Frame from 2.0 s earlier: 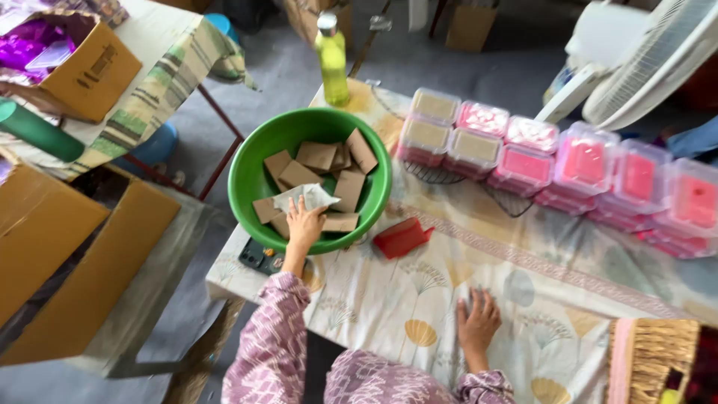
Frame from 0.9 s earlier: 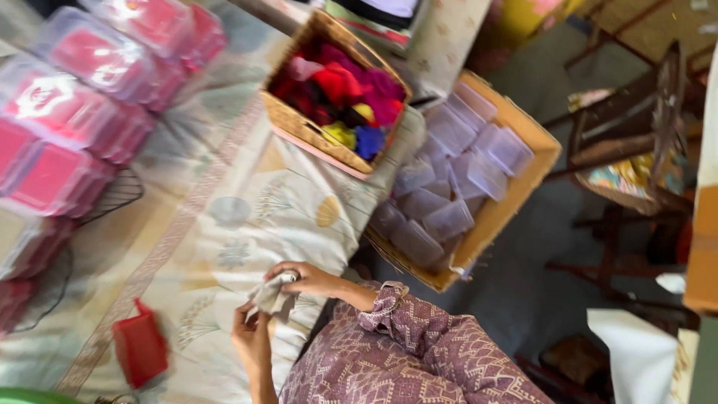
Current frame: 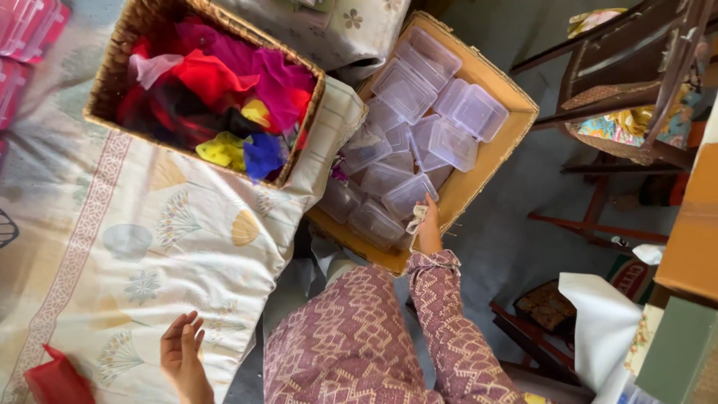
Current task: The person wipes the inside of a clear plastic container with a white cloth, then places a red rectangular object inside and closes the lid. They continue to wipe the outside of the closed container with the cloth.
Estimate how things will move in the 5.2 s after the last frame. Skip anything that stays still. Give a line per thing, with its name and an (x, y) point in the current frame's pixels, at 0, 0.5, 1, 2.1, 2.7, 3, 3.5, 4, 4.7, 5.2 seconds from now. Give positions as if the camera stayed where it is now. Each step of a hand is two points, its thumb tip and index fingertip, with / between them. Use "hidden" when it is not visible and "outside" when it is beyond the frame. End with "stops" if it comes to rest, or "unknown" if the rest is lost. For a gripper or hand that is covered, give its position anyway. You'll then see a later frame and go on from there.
white cloth: (418, 215) (441, 171) (408, 179) (256, 354) (239, 296) (180, 294) (154, 325) (161, 314) (156, 308) (175, 319)
clear plastic container with hinged lid: (453, 144) (461, 141) (422, 136) (170, 387) (164, 367) (135, 400) (117, 351) (140, 321) (144, 326) (161, 316)
left hand: (187, 328)/(183, 317) (192, 351)/(188, 342) (199, 358)/(195, 345) outside/(174, 397) outside outside (132, 376)/outside (190, 344)/(131, 370) (184, 347)/(135, 370) (188, 346)/(139, 367)
right hand: (429, 190)/(426, 197) (459, 148)/(447, 160) (430, 152)/(409, 154) (202, 385)/(181, 332) (204, 295)/(203, 283) (175, 286)/(173, 274) (187, 330)/(162, 335) (183, 332)/(174, 324) (164, 308)/(151, 315) (177, 330)/(172, 330)

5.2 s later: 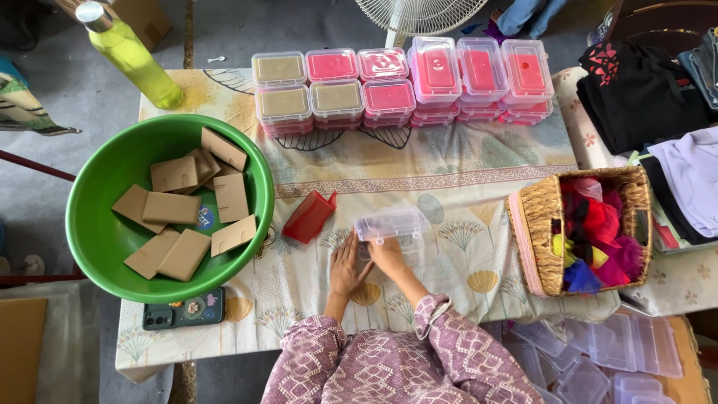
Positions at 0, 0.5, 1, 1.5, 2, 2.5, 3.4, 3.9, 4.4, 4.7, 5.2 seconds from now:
white cloth: (376, 239) (386, 237) (388, 235) (403, 231) (370, 234) (375, 241) (385, 229) (368, 241) (392, 227) (371, 237) (389, 240)
clear plastic container with hinged lid: (390, 233) (388, 231) (386, 220) (389, 213) (386, 212) (387, 214) (386, 213) (385, 213) (387, 214) stops
left hand: (375, 260)/(354, 231) (370, 249)/(358, 227) (368, 222)/(351, 198) (386, 261)/(355, 224) stops
right hand: (369, 243)/(365, 239) (388, 242)/(389, 227) (386, 244)/(384, 234) (401, 237)/(396, 230) (369, 240)/(367, 229) (376, 245)/(374, 239) (384, 237)/(378, 230) (364, 245)/(368, 236) (389, 229)/(391, 221) (370, 238)/(368, 228) (386, 243)/(389, 235)

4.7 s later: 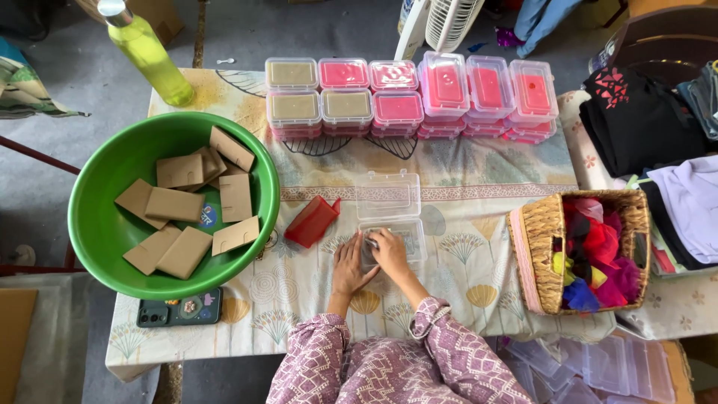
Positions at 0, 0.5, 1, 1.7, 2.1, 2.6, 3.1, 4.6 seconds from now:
white cloth: (371, 245) (389, 249) (405, 238) (408, 240) (371, 250) (408, 239) (391, 236) (385, 248)
right hand: (370, 246)/(368, 235) (386, 251)/(389, 244) (405, 237)/(412, 230) (410, 241)/(412, 235) (370, 254)/(371, 249) (410, 243)/(412, 235) (394, 240)/(392, 235) (389, 251)/(384, 247)

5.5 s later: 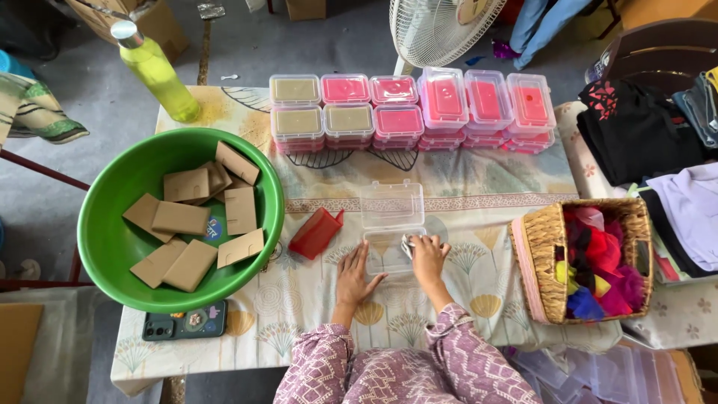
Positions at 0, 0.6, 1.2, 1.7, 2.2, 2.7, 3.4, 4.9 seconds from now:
white cloth: (407, 246) (370, 260) (383, 256) (400, 243) (370, 248) (375, 263) (376, 261) (384, 263)
right hand: (414, 246)/(410, 240) (373, 261)/(371, 251) (384, 261)/(385, 252) (405, 246)/(404, 237) (373, 257)/(370, 249) (378, 265)/(380, 262) (381, 262)/(379, 253) (382, 267)/(384, 259)

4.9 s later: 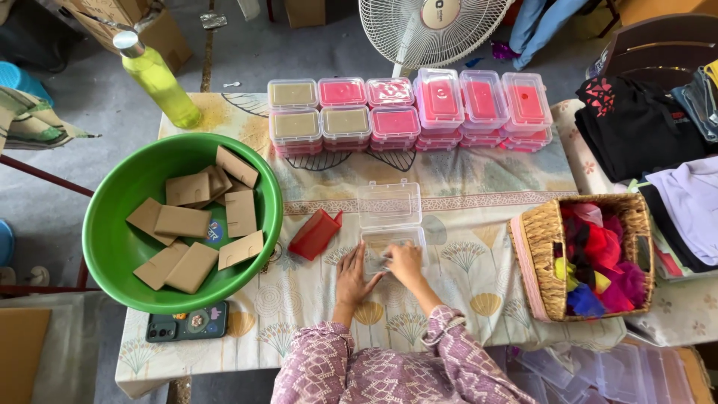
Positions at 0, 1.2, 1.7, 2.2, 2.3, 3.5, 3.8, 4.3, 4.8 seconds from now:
white cloth: (385, 260) (406, 250) (375, 254) (387, 257) (373, 259) (407, 244) (383, 258) (409, 240) (375, 253)
right hand: (383, 264)/(385, 256) (404, 247)/(406, 240) (376, 254)/(373, 243) (387, 260)/(388, 256) (374, 261)/(374, 256) (412, 246)/(410, 238) (380, 261)/(384, 253) (410, 246)/(411, 236) (379, 253)/(376, 242)

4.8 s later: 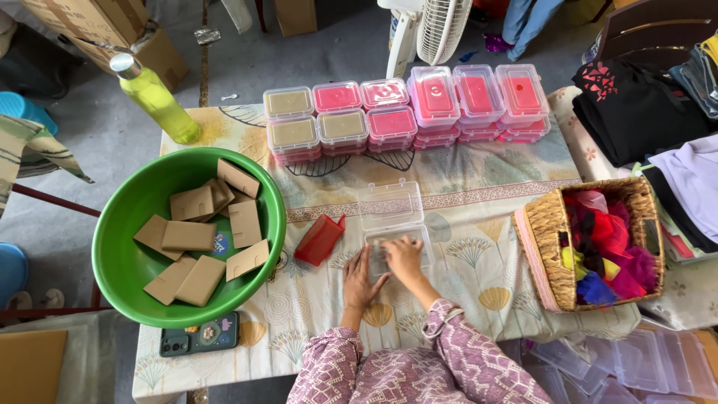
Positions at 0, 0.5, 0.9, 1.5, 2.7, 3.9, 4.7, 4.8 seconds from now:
white cloth: (380, 254) (388, 258) (406, 246) (378, 256) (400, 248) (374, 264) (374, 252) (380, 249)
right hand: (384, 253)/(380, 243) (388, 263)/(390, 257) (403, 252)/(405, 243) (381, 258)/(377, 247) (403, 249)/(401, 236) (375, 265)/(377, 258) (378, 260)/(371, 251) (386, 256)/(378, 245)

